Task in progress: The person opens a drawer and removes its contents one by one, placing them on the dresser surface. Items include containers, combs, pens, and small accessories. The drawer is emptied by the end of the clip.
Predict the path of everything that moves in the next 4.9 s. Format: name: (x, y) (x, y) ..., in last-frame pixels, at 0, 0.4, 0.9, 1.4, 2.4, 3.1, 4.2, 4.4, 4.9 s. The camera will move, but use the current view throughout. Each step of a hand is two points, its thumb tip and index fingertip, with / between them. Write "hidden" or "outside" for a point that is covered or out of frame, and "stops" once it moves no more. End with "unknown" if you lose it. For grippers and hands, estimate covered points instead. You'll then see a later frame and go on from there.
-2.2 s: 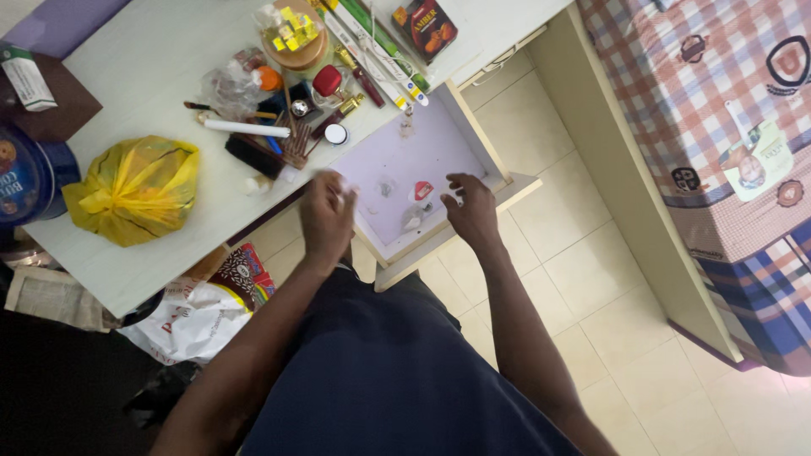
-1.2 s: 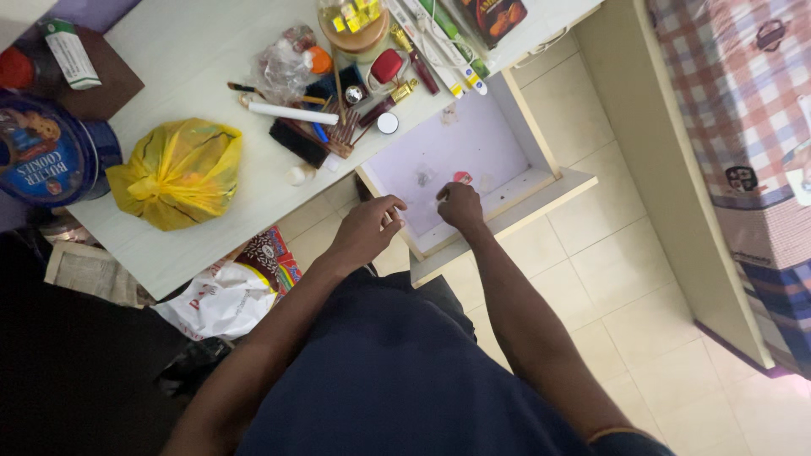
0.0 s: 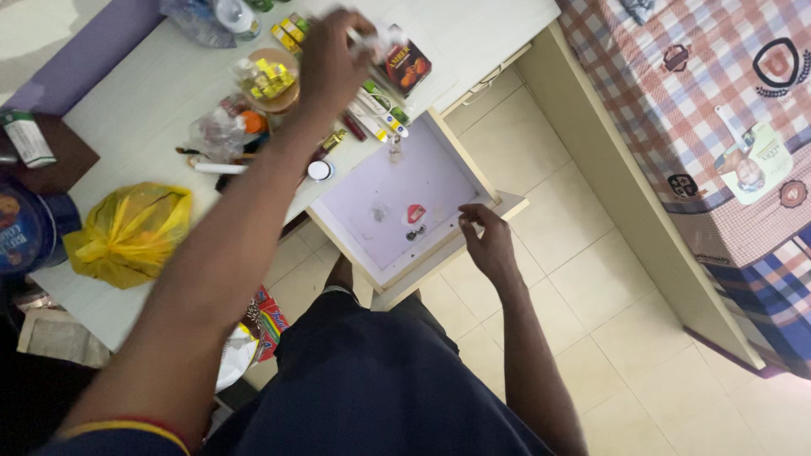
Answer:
crumpled clear plastic bag: (370, 41) (372, 14) (365, 28) stops
small red and white packet: (414, 213) (414, 213) (414, 213) (414, 213) hidden (377, 232) (357, 90) (358, 91) (336, 95)
left hand: (372, 51)/(367, 34) (360, 18)/(360, 4) (382, 53)/(375, 38) (378, 196)/(378, 188) (348, 271)/(350, 257) (353, 252)/(346, 229) (349, 90)/(357, 86) (347, 92)/(358, 84) (396, 254)/(401, 250)
right hand: (464, 219)/(463, 207) (471, 217)/(470, 205) (467, 208)/(465, 195) (434, 220)/(433, 208) (402, 216)/(403, 205) (369, 234)/(379, 233) (475, 220)/(472, 224) (473, 221)/(471, 214) (422, 230)/(425, 216)

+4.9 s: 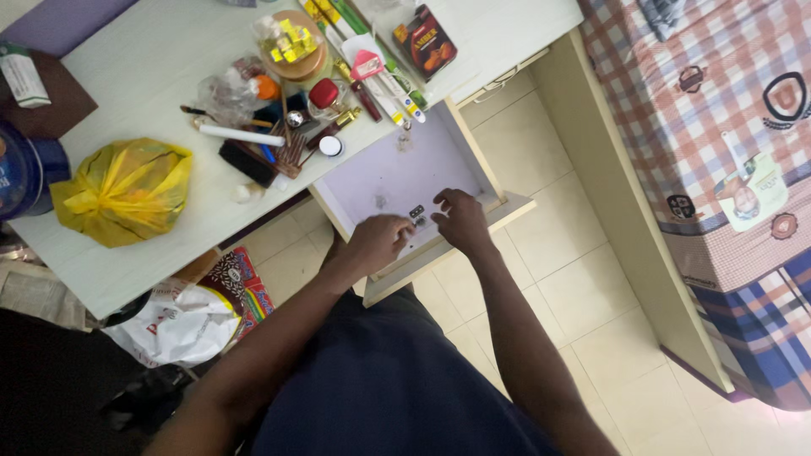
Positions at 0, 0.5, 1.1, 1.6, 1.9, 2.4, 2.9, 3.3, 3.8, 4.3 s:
small dark metal trinkets: (419, 223) (419, 223) (419, 223) (403, 216) (405, 217) (404, 218) (403, 218) (401, 218) (411, 204) (441, 219)
left hand: (408, 236)/(413, 234) (380, 246)/(384, 239) (383, 234)/(387, 226) (396, 229)/(384, 212) (404, 230)/(391, 211) (398, 226)/(401, 212) (399, 229)/(401, 214) (397, 224)/(404, 213) (383, 216)/(381, 193) (379, 211)/(383, 202)
right hand: (434, 216)/(438, 202) (408, 229)/(421, 219) (414, 219)/(417, 216) (412, 212)/(421, 210) (406, 217)/(419, 213) (405, 215)/(410, 215) (407, 214)/(407, 212) (396, 214)/(403, 211) (401, 202)/(407, 199) (437, 209)/(439, 202)

